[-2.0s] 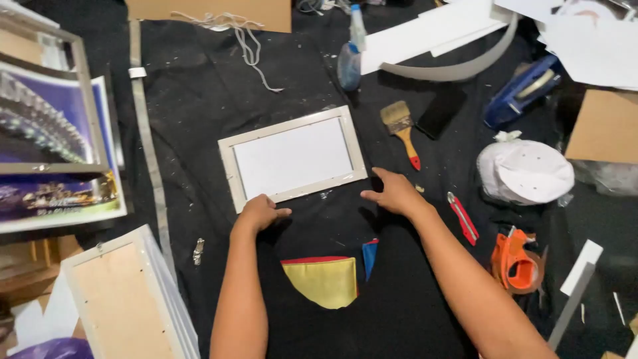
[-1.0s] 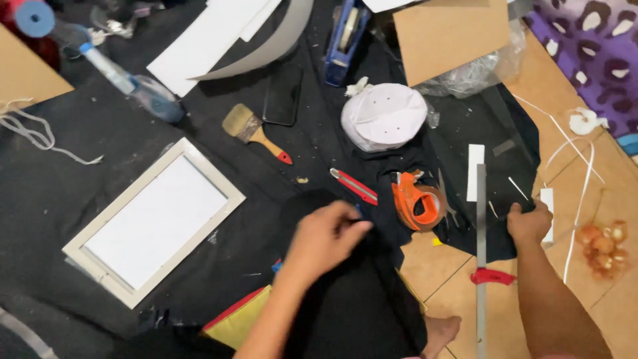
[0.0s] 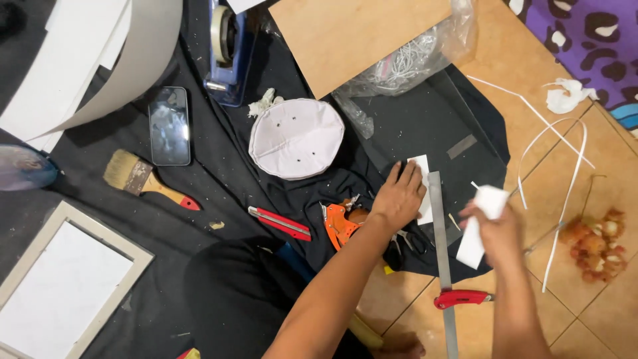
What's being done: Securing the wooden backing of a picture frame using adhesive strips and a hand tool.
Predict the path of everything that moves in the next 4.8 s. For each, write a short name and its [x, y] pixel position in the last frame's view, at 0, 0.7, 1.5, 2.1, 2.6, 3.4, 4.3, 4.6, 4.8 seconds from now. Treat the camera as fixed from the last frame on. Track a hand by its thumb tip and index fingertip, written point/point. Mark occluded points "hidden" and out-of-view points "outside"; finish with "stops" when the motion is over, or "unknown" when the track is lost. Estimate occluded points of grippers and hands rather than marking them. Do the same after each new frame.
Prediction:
white paper strip: [481, 226] [448, 203] [239, 309] outside outside [18, 358] [9, 350] outside outside
white paper strip: [423, 189] [400, 185] [201, 267] [180, 313] stops
left hand: [418, 211]/[418, 181] [416, 200]/[414, 202] [153, 315]/[160, 284] [113, 308]/[120, 291] [73, 265]/[79, 263] [97, 320]/[111, 309] [97, 305]/[84, 294] [79, 282]/[62, 277] [79, 282]/[62, 278]
right hand: [474, 213]/[474, 203] [456, 188]/[454, 188] [291, 216]/[255, 217] [125, 278]/[133, 262] [106, 237]/[104, 228] [208, 73]/[215, 77] [270, 88]/[274, 92] [143, 191]/[151, 174] [89, 261]/[100, 228]

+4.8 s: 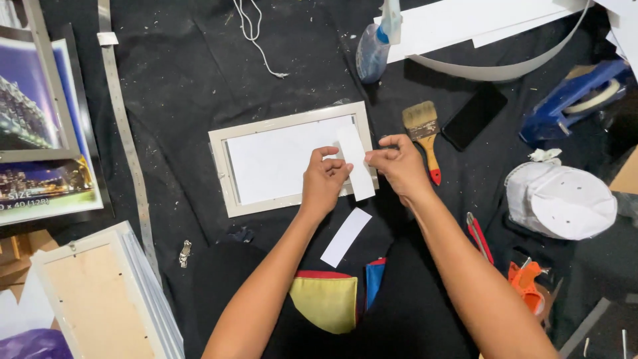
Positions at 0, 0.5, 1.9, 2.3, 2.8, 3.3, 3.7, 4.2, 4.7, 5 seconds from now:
white paper strip: [355, 163] [394, 147] [384, 150] [387, 152] [392, 153] [349, 157] [353, 153] stops
left hand: [350, 168]/[337, 155] [342, 208]/[316, 176] [322, 217]/[302, 179] [332, 200]/[319, 173] [351, 192]/[343, 168] [333, 161]/[335, 146] [333, 166]/[332, 155] [343, 167]/[337, 149] [339, 170]/[344, 154] [339, 174]/[348, 156]
right hand: [366, 161]/[381, 144] [401, 149]/[424, 137] [383, 152]/[379, 149] [386, 151]/[385, 141] [395, 162]/[429, 131] [362, 163]/[390, 129] [367, 160]/[399, 125] [370, 157]/[398, 122] [361, 160]/[400, 127] [361, 160]/[400, 128]

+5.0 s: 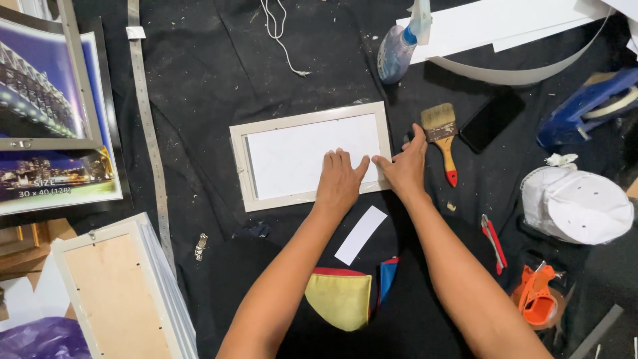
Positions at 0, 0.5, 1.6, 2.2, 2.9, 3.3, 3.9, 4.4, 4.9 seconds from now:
left hand: [355, 172]/[364, 155] [356, 173]/[364, 156] [372, 178]/[359, 162] [374, 176]/[358, 161] [373, 177]/[366, 154] stops
right hand: [377, 160]/[417, 128] [395, 142]/[414, 115] [367, 147]/[376, 145] [365, 152]/[379, 149] [388, 110]/[396, 119] [597, 127]/[581, 137] [562, 137]/[561, 143] [433, 132]/[430, 133] [362, 122]/[375, 113]

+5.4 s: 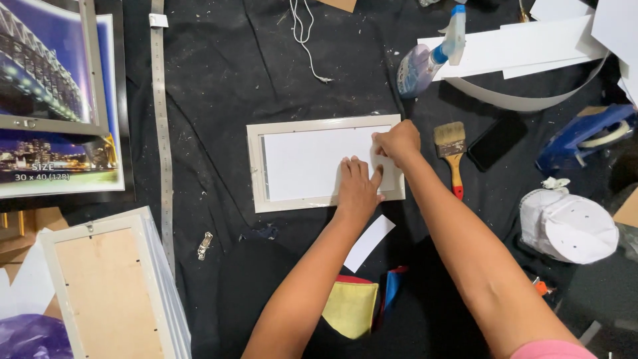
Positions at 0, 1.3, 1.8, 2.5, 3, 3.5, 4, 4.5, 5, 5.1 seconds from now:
white paper strip: [369, 242] [369, 242] [369, 242] [369, 242] [369, 242] [369, 242] [365, 226] [363, 221] [350, 213] [351, 213]
left hand: [384, 194]/[377, 167] [385, 197]/[379, 167] [377, 192]/[376, 169] [367, 185]/[377, 168] [369, 186]/[377, 168] [365, 187]/[377, 169] [349, 238]/[349, 220] [338, 227]/[336, 221] [325, 215]/[324, 212] [323, 213]/[323, 209]
right hand: [381, 138]/[382, 148] [587, 164]/[577, 165] [513, 169]/[512, 169] [378, 186]/[392, 176] [379, 189]/[404, 170] [403, 204]/[412, 198] [394, 217]/[392, 208] [405, 206]/[403, 203] [383, 213]/[383, 199] [376, 217]/[380, 203]

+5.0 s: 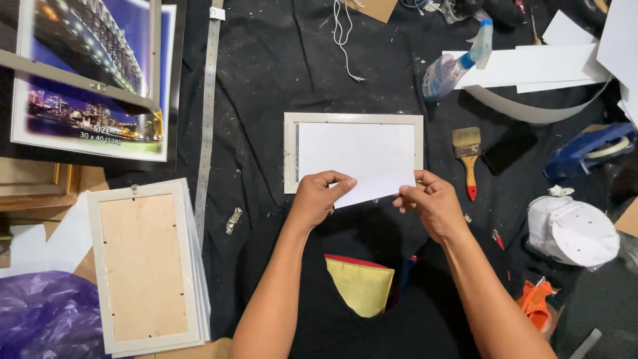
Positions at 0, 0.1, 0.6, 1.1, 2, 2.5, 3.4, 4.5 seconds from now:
white paper strip: [374, 186] [375, 185] [374, 172] [311, 144] [297, 153] stops
left hand: [352, 185]/[350, 184] [351, 183]/[350, 182] [345, 179]/[344, 176] [241, 152]/[245, 161] [277, 167]/[264, 167] [279, 167]/[262, 166] [488, 223]/[494, 201] [297, 162]/[297, 149]
right hand: [403, 188]/[403, 178] [398, 190]/[401, 180] [401, 169]/[401, 177] [318, 160]/[325, 150] [304, 168]/[310, 168] [319, 159]/[324, 160] [610, 169]/[601, 171] [336, 158]/[347, 142]

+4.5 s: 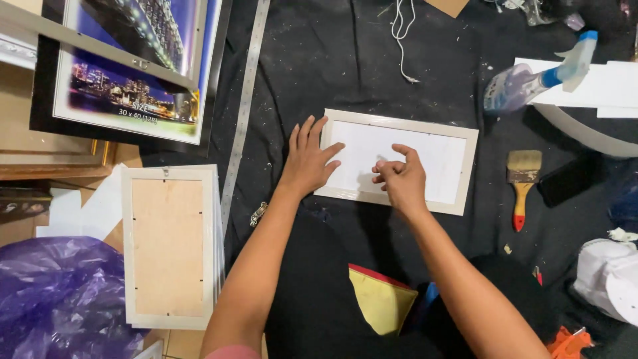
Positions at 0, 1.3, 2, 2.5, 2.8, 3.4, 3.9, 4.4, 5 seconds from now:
right hand: [382, 164]/[397, 148] [354, 140]/[365, 137] [352, 140]/[364, 136] [355, 135]/[368, 138] [386, 133]/[388, 145] outside outside/[633, 217] [459, 181]/[459, 174] [341, 173]/[355, 168]

